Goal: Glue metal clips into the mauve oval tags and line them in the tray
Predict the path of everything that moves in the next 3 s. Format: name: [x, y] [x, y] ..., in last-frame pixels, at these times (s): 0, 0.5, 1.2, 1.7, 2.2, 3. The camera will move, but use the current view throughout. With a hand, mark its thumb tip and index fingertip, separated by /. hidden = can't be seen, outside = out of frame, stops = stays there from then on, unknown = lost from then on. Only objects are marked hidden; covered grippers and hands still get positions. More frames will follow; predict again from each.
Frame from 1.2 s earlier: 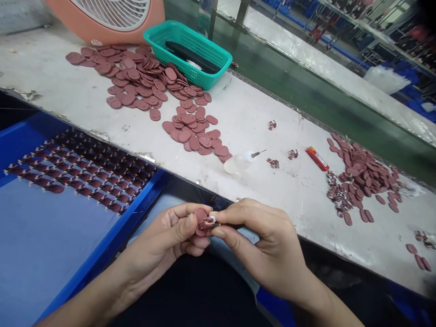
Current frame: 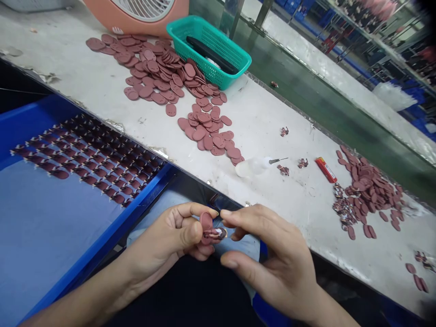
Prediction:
mauve oval tag: [206, 225] [204, 226] [203, 198] [154, 186] [36, 179] hidden
metal clip: [216, 233] [212, 237] [206, 208] [162, 192] [47, 182] hidden
left hand: [210, 225]/[215, 219] [208, 229]/[212, 223] [189, 208]/[191, 199] [136, 186]/[142, 190] [33, 178]/[57, 182] unknown
right hand: [220, 257]/[218, 219] [219, 243]/[212, 235] [210, 215]/[207, 207] [155, 225]/[157, 214] [201, 210]/[191, 212] [251, 191]/[282, 175]

